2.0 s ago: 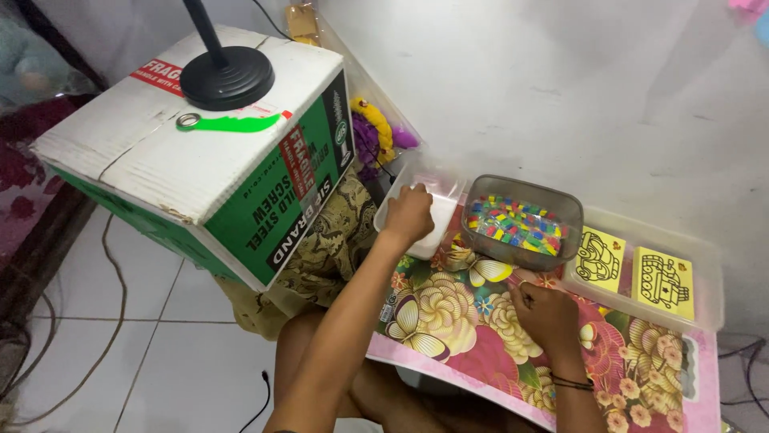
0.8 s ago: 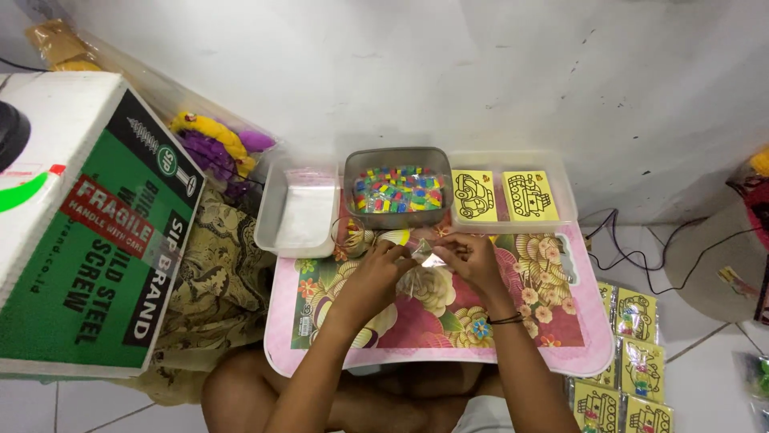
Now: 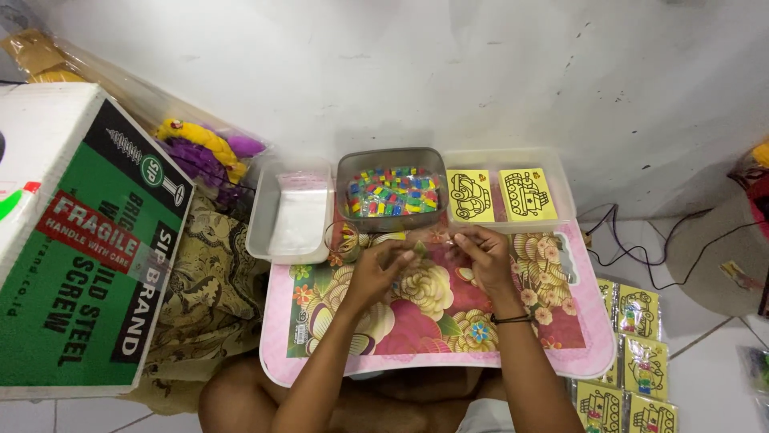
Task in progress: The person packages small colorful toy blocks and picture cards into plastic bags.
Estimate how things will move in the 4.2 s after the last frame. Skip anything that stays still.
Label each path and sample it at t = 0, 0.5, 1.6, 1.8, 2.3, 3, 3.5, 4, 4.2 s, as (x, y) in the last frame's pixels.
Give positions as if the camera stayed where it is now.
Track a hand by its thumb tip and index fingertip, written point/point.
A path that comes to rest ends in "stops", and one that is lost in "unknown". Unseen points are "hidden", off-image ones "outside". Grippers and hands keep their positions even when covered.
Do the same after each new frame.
yellow tank picture card: (526, 194) (526, 194) (526, 194) (526, 194) (526, 194) (526, 194) (526, 194) (528, 176) (528, 174)
left hand: (411, 258)/(413, 247) (407, 256)/(407, 262) (392, 249)/(391, 277) (382, 249)/(397, 277) (404, 257)/(393, 277) (404, 256)/(407, 263) stops
right hand: (460, 237)/(453, 234) (466, 236)/(463, 237) (467, 234)/(445, 232) (471, 231)/(447, 226) (487, 232)/(467, 241) (527, 182)/(529, 183) (502, 189)/(511, 190) (499, 180)/(518, 190) (535, 184)/(538, 176)

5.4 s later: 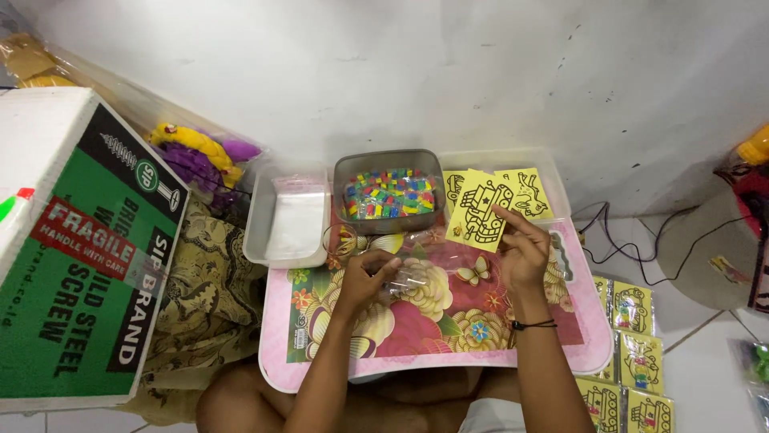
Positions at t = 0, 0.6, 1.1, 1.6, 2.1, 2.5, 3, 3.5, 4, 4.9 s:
yellow tank picture card: (481, 212) (478, 220) (497, 228) (470, 218) (463, 234) (478, 239) (478, 234) (484, 228) (468, 237) (439, 252)
left hand: (396, 261)/(400, 265) (398, 261)/(400, 267) (397, 260)/(399, 270) (401, 264)/(400, 269) (408, 274)/(405, 274) (409, 274)/(406, 275) (407, 270)/(406, 264) stops
right hand: (508, 240)/(498, 208) (496, 229)/(494, 217) (531, 234)/(516, 230) (506, 235)/(489, 223) (468, 239)/(494, 214) (488, 240)/(513, 221) (501, 235)/(516, 231) (510, 235)/(523, 235) (496, 238)/(510, 237) (459, 245)/(457, 230)

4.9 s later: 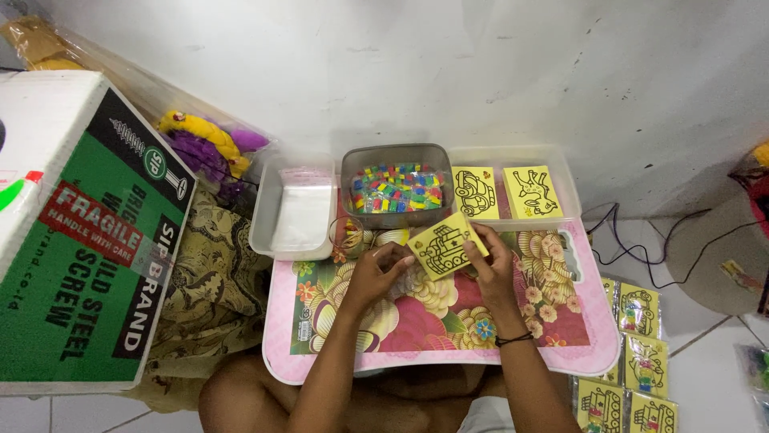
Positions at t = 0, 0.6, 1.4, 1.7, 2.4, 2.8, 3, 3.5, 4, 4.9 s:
clear plastic bag: (430, 257) (430, 258) (427, 247) (427, 245) (435, 253) (434, 251) (433, 250) (431, 247) (431, 252) (434, 242)
yellow tank picture card: (447, 245) (457, 245) (495, 230) (490, 233) (461, 245) (445, 246) (439, 247) (424, 247) (418, 255) (422, 242)
right hand: (467, 240)/(464, 225) (471, 240)/(475, 240) (509, 236)/(525, 225) (504, 239)/(519, 226) (482, 240)/(487, 227) (463, 242)/(470, 236) (463, 242)/(465, 238) (463, 242)/(460, 238) (454, 255)/(455, 246) (464, 244)/(458, 238)

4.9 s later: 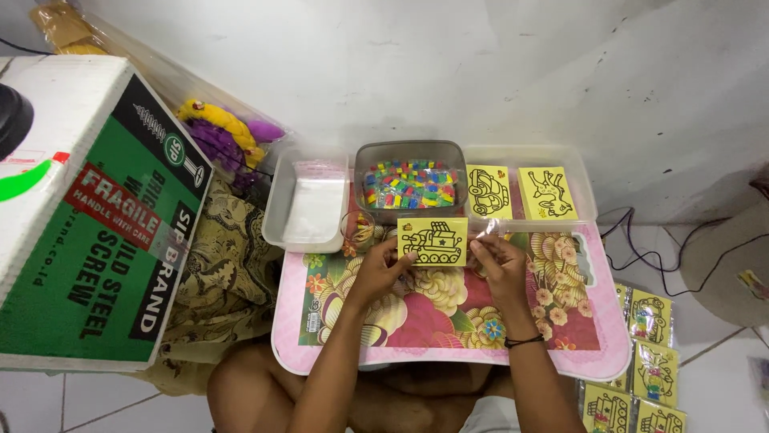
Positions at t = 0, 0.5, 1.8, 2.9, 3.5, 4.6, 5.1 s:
left hand: (415, 255)/(420, 244) (418, 256)/(425, 253) (419, 255)/(425, 247) (416, 246)/(413, 221) stops

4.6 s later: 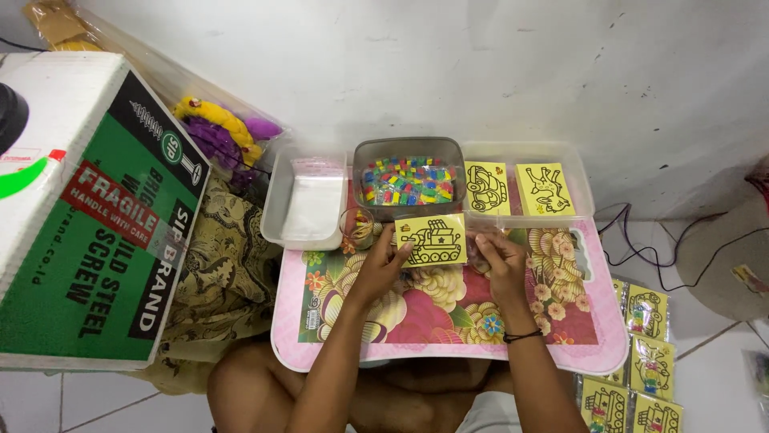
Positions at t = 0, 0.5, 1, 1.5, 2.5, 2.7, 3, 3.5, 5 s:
right hand: (480, 239)/(469, 235) (472, 243)/(463, 233) (482, 234)/(465, 228) (484, 239)/(473, 228) (528, 213)/(537, 200) (498, 175)/(508, 156) (403, 181)/(400, 175) (400, 193)/(388, 189) (512, 231)/(512, 222)

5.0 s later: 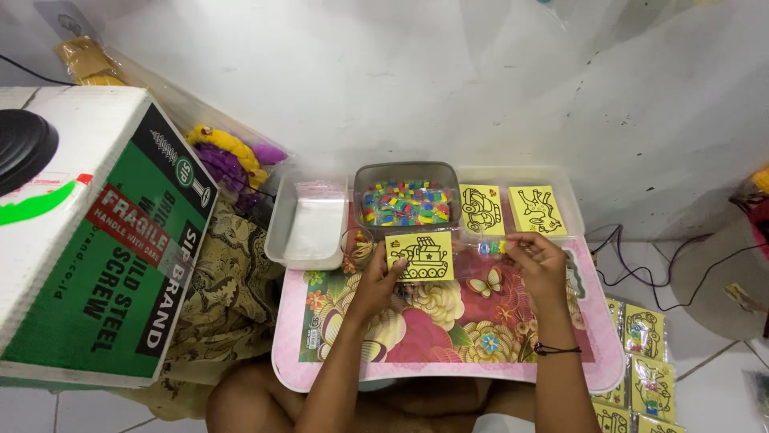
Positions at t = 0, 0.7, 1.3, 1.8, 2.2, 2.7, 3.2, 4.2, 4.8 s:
clear plastic bag: (437, 256) (437, 260) (443, 273) (447, 278) stops
yellow tank picture card: (419, 256) (422, 260) (430, 271) (434, 278) stops
small packet of colorful blocks: (491, 248) (439, 248) (433, 271) (430, 265) (436, 277) (431, 274) (426, 264) stops
left hand: (404, 258)/(406, 245) (408, 261)/(410, 244) (412, 269)/(414, 247) (421, 275)/(422, 279) (419, 274)/(421, 280) (422, 278)/(421, 280) (423, 279)/(421, 281) (420, 272)/(419, 285) (423, 277)/(422, 279)
right hand: (507, 246)/(507, 237) (463, 254)/(467, 247) (447, 269)/(451, 260) (444, 267)/(451, 270) (453, 270)/(452, 269) (448, 264)/(446, 265) (446, 265)/(448, 268) (446, 269)/(446, 265) (441, 271)/(447, 267)

